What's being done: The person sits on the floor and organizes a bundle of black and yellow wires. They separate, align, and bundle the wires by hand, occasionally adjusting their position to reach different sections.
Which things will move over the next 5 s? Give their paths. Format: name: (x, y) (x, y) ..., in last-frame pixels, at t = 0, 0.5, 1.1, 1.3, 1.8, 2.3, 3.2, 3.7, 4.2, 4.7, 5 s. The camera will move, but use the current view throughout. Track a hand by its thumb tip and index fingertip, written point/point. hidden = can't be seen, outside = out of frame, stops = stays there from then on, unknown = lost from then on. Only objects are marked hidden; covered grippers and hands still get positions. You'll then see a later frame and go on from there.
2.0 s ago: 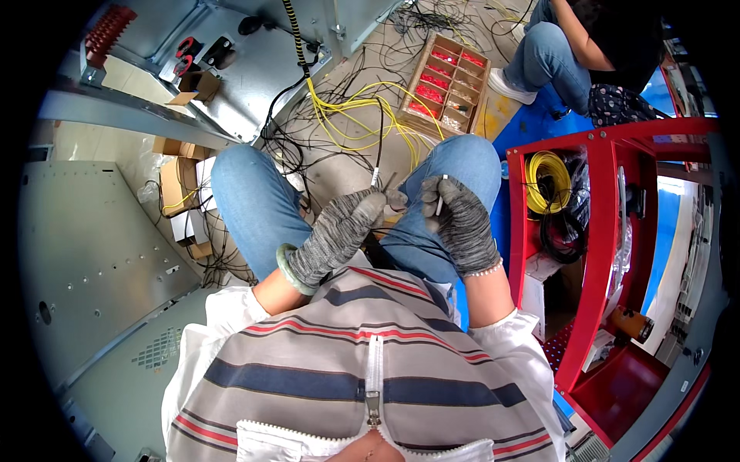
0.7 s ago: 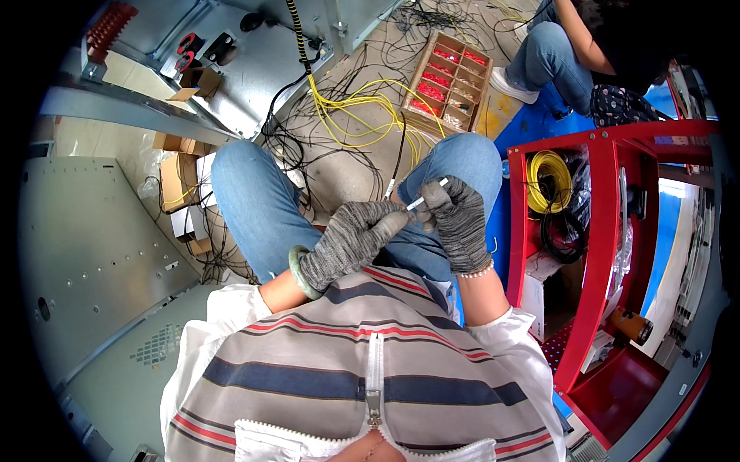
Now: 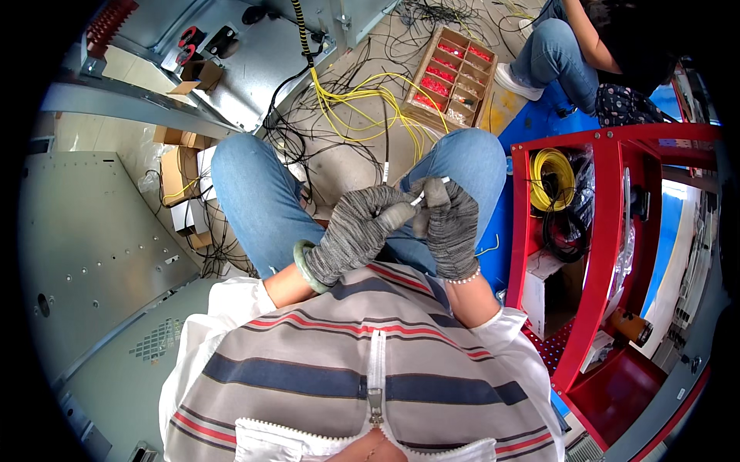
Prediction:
bundle of black wires: (391, 210) (390, 211) (408, 207) (400, 206) (398, 204) (398, 211) (406, 203) (411, 201) (417, 216) (413, 184) (436, 191)
white wire marker sleeve: (429, 192) (422, 196) (458, 174) (436, 189) (438, 184) (422, 197) (441, 179) (428, 190) (426, 210) (422, 210) (419, 210)
left hand: (409, 212)/(411, 208) (410, 212)/(410, 212) (404, 208)/(406, 211) (406, 210)/(408, 204) (401, 210)/(403, 207) (407, 214)/(410, 215) (400, 218)/(403, 218) (389, 207)/(396, 205) (403, 243)/(406, 255) (415, 197)/(422, 209) (398, 224)/(401, 242)
right hand: (431, 182)/(414, 197) (427, 197)/(419, 191) (446, 181)/(437, 176) (434, 188)/(425, 184) (452, 175)/(432, 177) (434, 186)/(422, 185) (451, 171)/(443, 172) (446, 168)/(427, 174) (443, 169)/(425, 166) (427, 168)/(420, 170) (515, 142)/(500, 143)

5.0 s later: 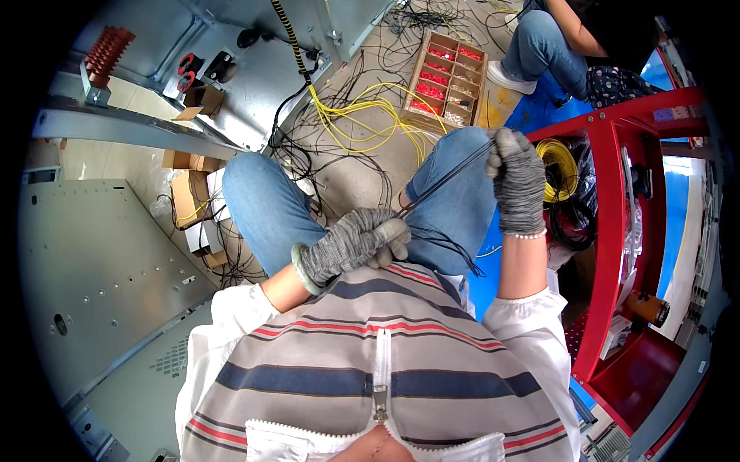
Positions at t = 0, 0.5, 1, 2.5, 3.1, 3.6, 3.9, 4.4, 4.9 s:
bundle of black wires: (434, 188) (403, 220) (417, 207) (277, 229) (494, 167) (503, 216) (453, 264) (505, 264) (531, 166)
white wire marker sleeve: (420, 207) (416, 208) (453, 181) hidden hidden hidden hidden hidden hidden
left hand: (401, 222)/(406, 240) (393, 199)/(413, 221) (386, 237)/(387, 247) (80, 276)/(83, 280) (479, 179)/(490, 139) (454, 232)/(459, 223) (428, 264)/(433, 249) (450, 186)/(449, 175) (560, 83)/(566, 112)
right hand: (504, 132)/(491, 136) (448, 164)/(434, 171) (492, 145)/(475, 150) (652, 219)/(650, 209) (547, 157)/(525, 152) (588, 215)/(576, 208) (520, 280)/(512, 283) (570, 230)/(559, 231) (541, 181)/(511, 188)

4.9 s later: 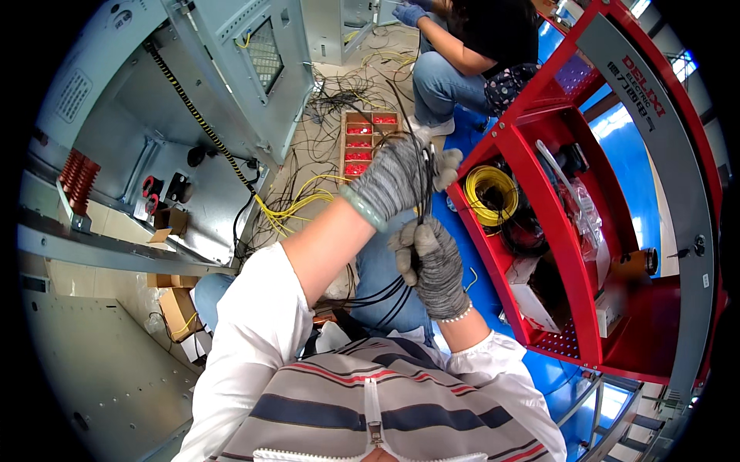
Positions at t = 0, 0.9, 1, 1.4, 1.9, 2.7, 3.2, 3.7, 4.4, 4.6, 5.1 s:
bundle of black wires: (421, 217) (390, 221) (388, 225) (393, 220) (389, 233) (399, 259) (383, 273) (351, 251) (287, 204) (308, 234) (334, 268)
left hand: (426, 130)/(446, 151) (381, 221)/(391, 224) (383, 222)/(393, 214) (386, 233)/(394, 228) (386, 255)/(391, 264) (361, 308)/(370, 294) (321, 296)/(322, 282) (268, 238)/(270, 226) (274, 223)/(268, 209) (300, 240)/(299, 218) (320, 273)/(318, 251)
right hand: (424, 228)/(407, 243) (452, 143)/(430, 143) (442, 151)/(415, 148) (427, 176)/(407, 173) (423, 185)/(403, 179) (583, 100)/(572, 103) (662, 182)/(654, 170) (676, 394)/(678, 387) (530, 362)/(535, 357) (463, 241)/(459, 213) (350, 286)/(353, 274)

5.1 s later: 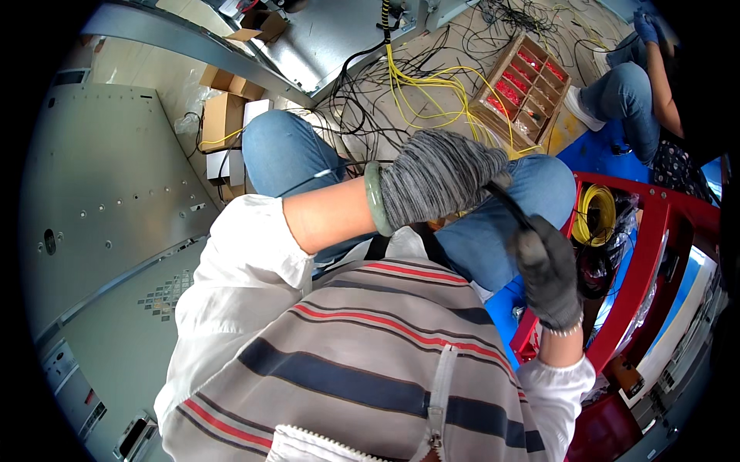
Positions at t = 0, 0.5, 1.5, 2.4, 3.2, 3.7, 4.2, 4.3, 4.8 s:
bundle of black wires: (505, 202) (451, 156) (429, 149) (472, 153) (487, 167) (498, 163) (504, 157) (506, 155) (520, 166)
left hand: (477, 190)/(491, 165) (422, 132)/(429, 117) (426, 163)/(424, 171) (222, 167)/(214, 181) (182, 133)/(181, 125) (124, 146)/(127, 135) (91, 200)/(88, 208) (154, 232)/(142, 239) (491, 219)/(500, 175)
right hand: (526, 245)/(521, 226) (551, 296)/(540, 298) (445, 164)/(446, 166) (515, 190)/(512, 181) (543, 198)/(541, 194) (578, 195)/(570, 205) (585, 198)/(572, 209) (580, 202)/(567, 215) (555, 193)/(545, 211)

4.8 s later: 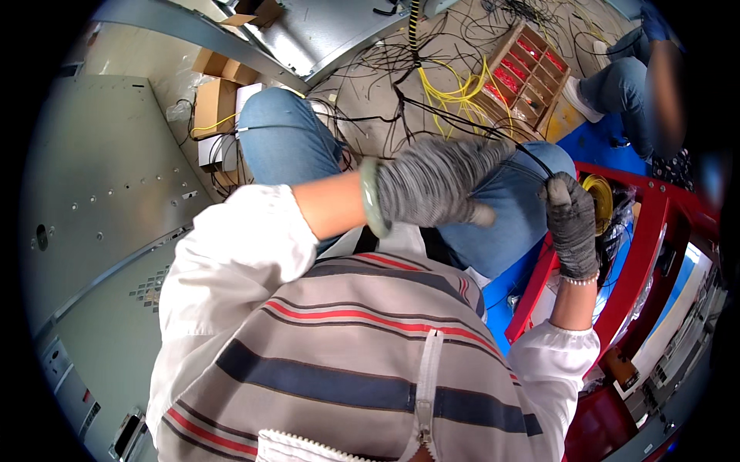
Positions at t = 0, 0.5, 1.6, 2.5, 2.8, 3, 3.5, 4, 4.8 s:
bundle of black wires: (520, 150) (487, 150) (519, 182) (450, 157) (429, 136) stops
left hand: (490, 204)/(500, 159) (383, 112)/(381, 115) (482, 178)/(499, 152) (428, 151)/(426, 139) (428, 139)/(428, 118) (408, 136)/(408, 124) (404, 117)/(398, 119) (410, 134)/(409, 135) (408, 134)/(399, 122)
right hand: (557, 179)/(546, 198) (556, 204)/(548, 219) (569, 213)/(554, 226) (470, 193)/(475, 173) (436, 146)/(438, 142) (445, 149)/(446, 146) (449, 145)/(451, 148) stops

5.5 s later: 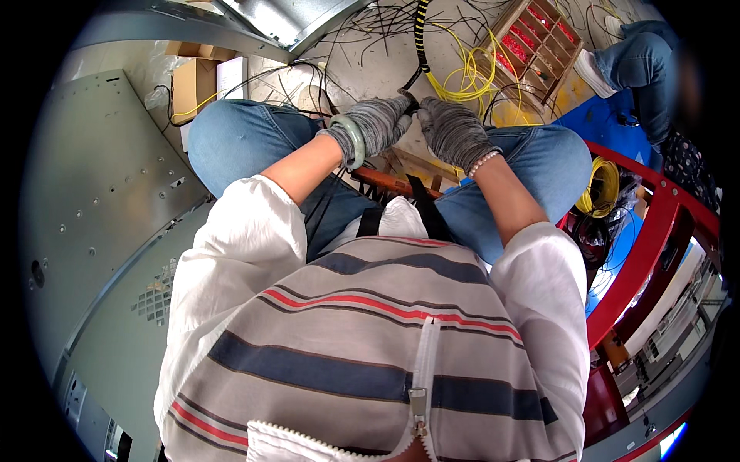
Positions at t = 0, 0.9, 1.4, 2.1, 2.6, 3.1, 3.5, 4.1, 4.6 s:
right hand: (422, 113)/(428, 107) (432, 108)/(436, 109) (428, 114)/(430, 113) (427, 117)/(427, 117) (418, 114)/(421, 115) (418, 111)/(421, 111) (428, 111)/(430, 113) (427, 111)/(431, 111) (417, 106)/(420, 121)

